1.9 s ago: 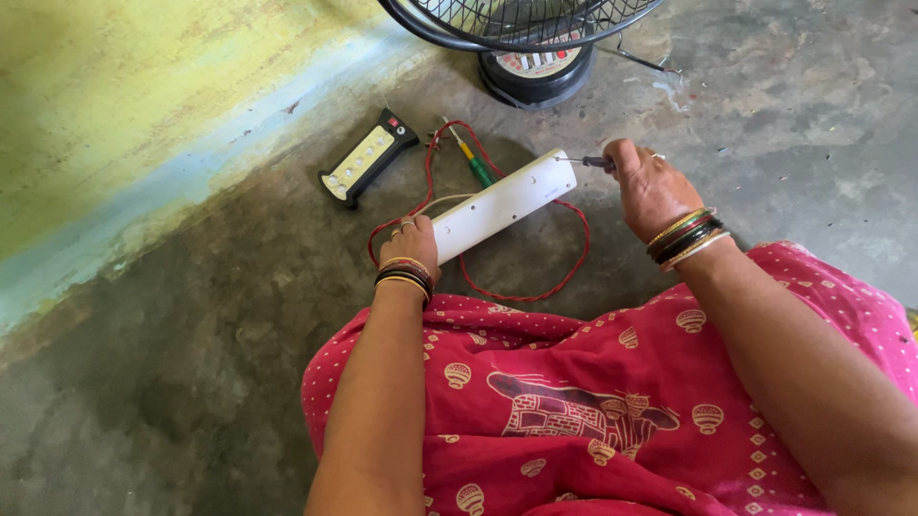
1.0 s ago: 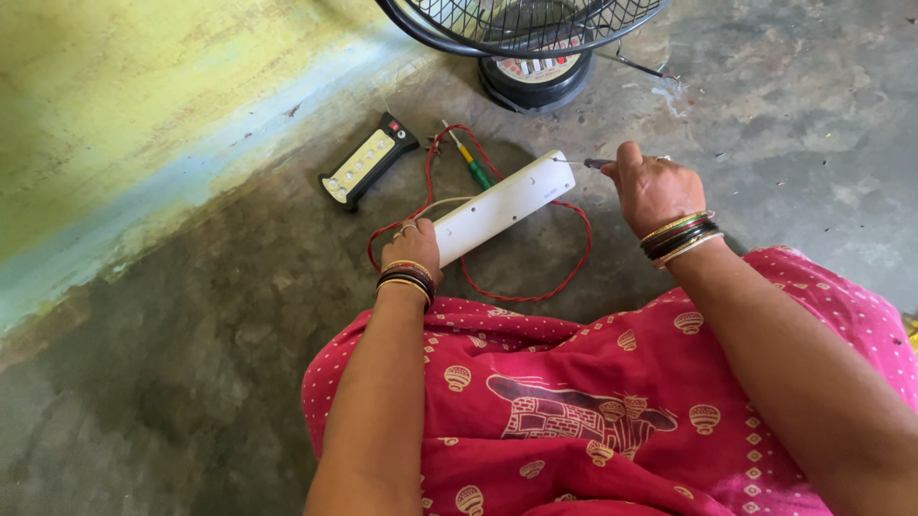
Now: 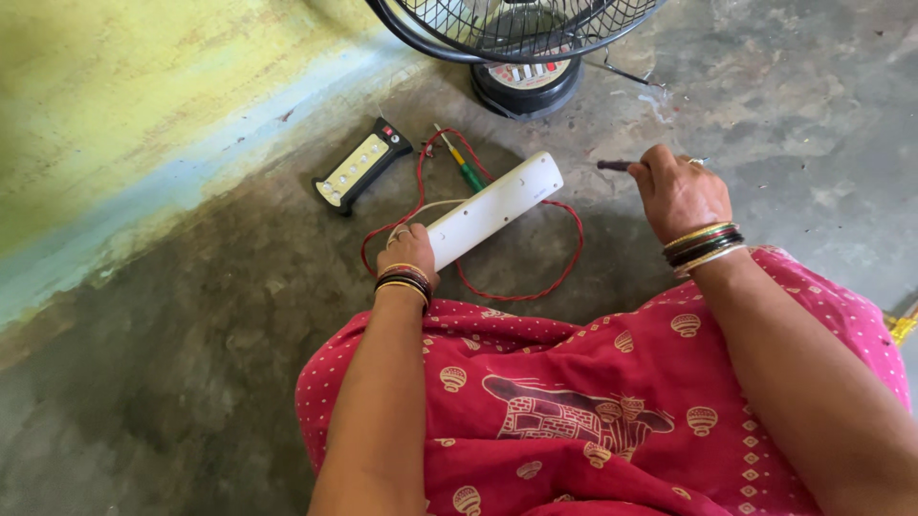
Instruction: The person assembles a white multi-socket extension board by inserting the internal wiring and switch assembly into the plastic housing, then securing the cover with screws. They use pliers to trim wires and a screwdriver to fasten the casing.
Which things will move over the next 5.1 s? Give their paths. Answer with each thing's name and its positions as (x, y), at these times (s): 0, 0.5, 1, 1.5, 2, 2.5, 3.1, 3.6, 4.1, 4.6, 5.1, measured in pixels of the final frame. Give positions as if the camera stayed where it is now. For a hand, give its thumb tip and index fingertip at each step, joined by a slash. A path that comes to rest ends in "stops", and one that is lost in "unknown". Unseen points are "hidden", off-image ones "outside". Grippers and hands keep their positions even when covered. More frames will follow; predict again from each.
dark-handled screwdriver: (610, 166) (600, 183) (597, 184) (585, 182) (598, 176) (591, 177) (598, 175) (602, 173) (578, 185) (551, 210) (549, 209)
right hand: (633, 168)/(652, 168) (613, 186)/(634, 180) (618, 192)/(625, 188) (598, 197)/(602, 181) (612, 181)/(620, 167) (606, 176)/(628, 184) (619, 168)/(641, 174) (621, 173)/(642, 170) (598, 189)/(621, 190) (570, 216)/(592, 210) (570, 216)/(582, 208)

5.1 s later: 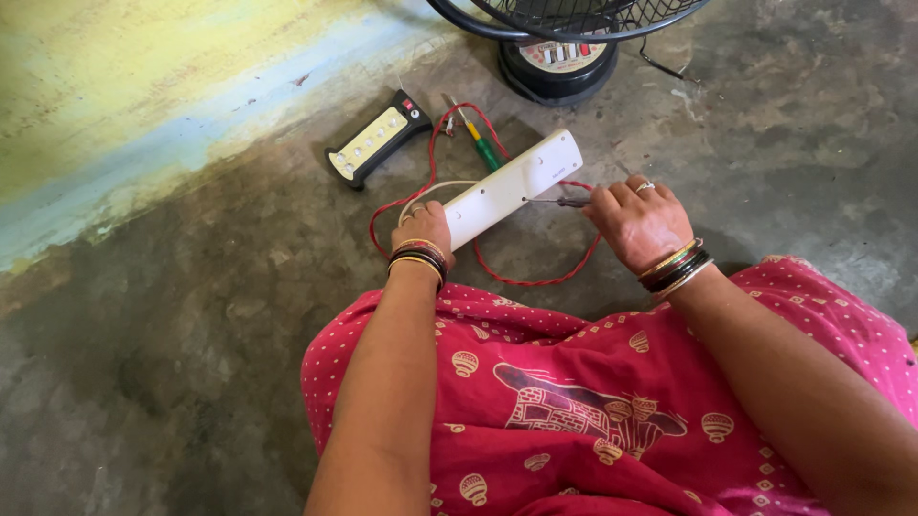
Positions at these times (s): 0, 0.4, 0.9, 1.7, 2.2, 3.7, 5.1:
white extension board: (508, 191) (508, 189) (511, 187) (422, 174) (348, 186) (226, 283) (220, 229)
dark-handled screwdriver: (569, 202) (566, 201) (561, 199) (376, 177) (292, 195) (117, 349) (236, 254)
left hand: (447, 257)/(429, 212) (446, 254)/(430, 211) (448, 250)/(433, 208) (357, 244)/(334, 195) (291, 264)/(257, 223) (233, 350)/(175, 330) (237, 332)/(170, 316)
right hand: (590, 211)/(604, 204) (579, 207)/(600, 210) (578, 211)/(576, 200) (409, 174)/(388, 163) (324, 184)/(304, 169) (131, 337)/(119, 339) (260, 253)/(240, 241)

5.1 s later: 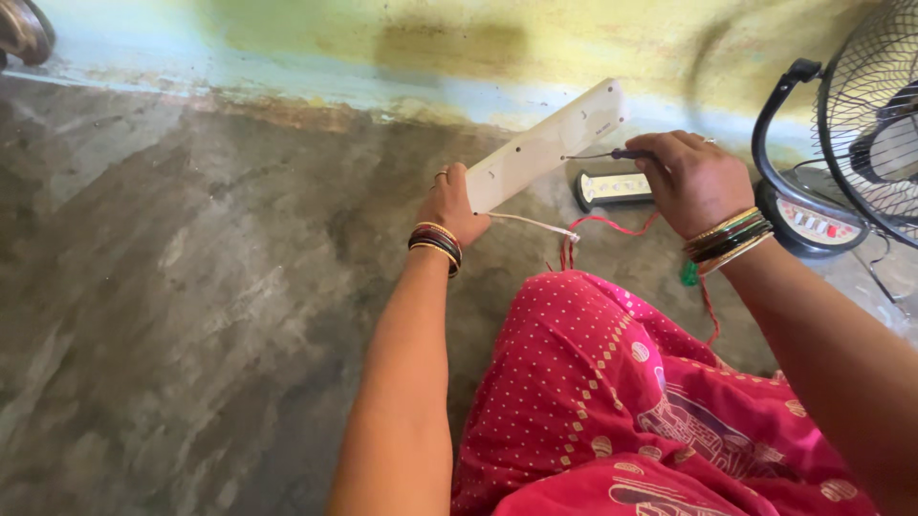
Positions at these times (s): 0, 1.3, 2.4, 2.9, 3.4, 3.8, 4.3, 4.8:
white extension board: (542, 146) (663, 160) (569, 184) (499, 191) (497, 209) (516, 193) (527, 186) (529, 192)
dark-handled screwdriver: (621, 153) (756, 208) (642, 202) (559, 196) (568, 214) (574, 208) (584, 203) (591, 205)
left hand: (482, 214)/(462, 173) (550, 203)/(549, 151) (493, 222)/(485, 174) (451, 240)/(433, 201) (446, 221)/(420, 199) (450, 168)/(454, 198) (487, 184)/(475, 199) (492, 200)/(481, 199)
right hand: (638, 162)/(633, 148) (794, 230)/(777, 204) (653, 209)/(658, 196) (573, 200)/(567, 189) (582, 225)/(577, 215) (587, 222)/(583, 208) (595, 216)/(591, 201) (596, 212)/(596, 204)

